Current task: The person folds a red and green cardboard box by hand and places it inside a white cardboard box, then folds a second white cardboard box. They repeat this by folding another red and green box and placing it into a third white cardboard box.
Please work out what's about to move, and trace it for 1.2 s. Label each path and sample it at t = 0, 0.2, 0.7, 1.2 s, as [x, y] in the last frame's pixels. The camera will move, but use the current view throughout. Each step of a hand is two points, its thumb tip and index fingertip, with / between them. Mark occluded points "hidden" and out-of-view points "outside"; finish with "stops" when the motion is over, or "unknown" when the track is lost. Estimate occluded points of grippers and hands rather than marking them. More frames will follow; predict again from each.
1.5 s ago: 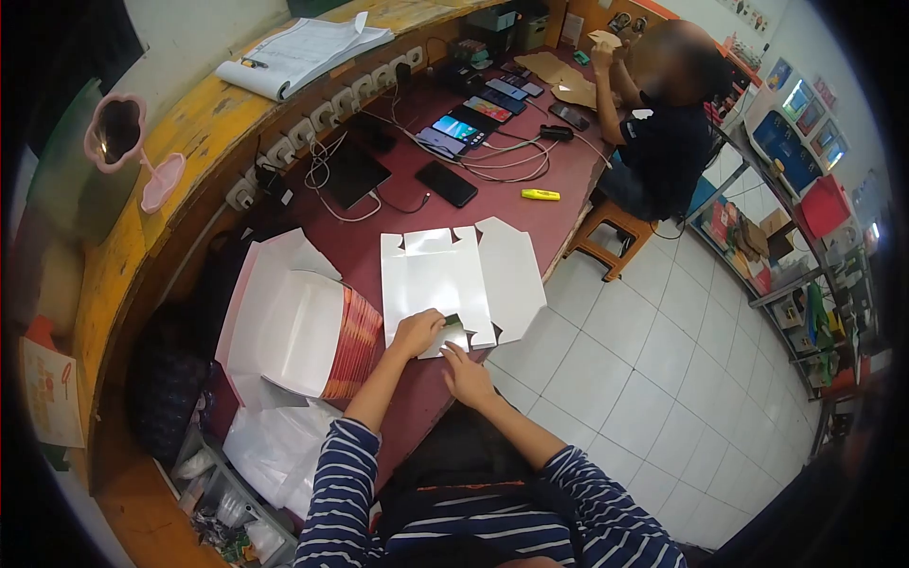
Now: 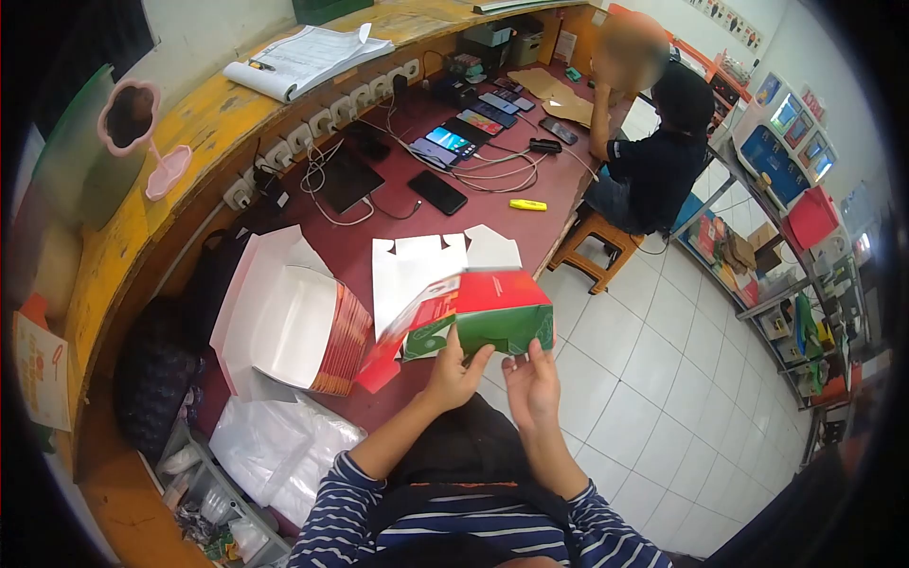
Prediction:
red and green cardboard box: [469, 315] [464, 323] [533, 327] [473, 346]
left hand: [488, 347]/[476, 320] [488, 351]/[478, 321] [456, 333]/[461, 318] [400, 341]/[418, 323]
right hand: [535, 345]/[531, 333] [531, 341]/[530, 332] [480, 375]/[510, 351] [554, 353]/[538, 328]

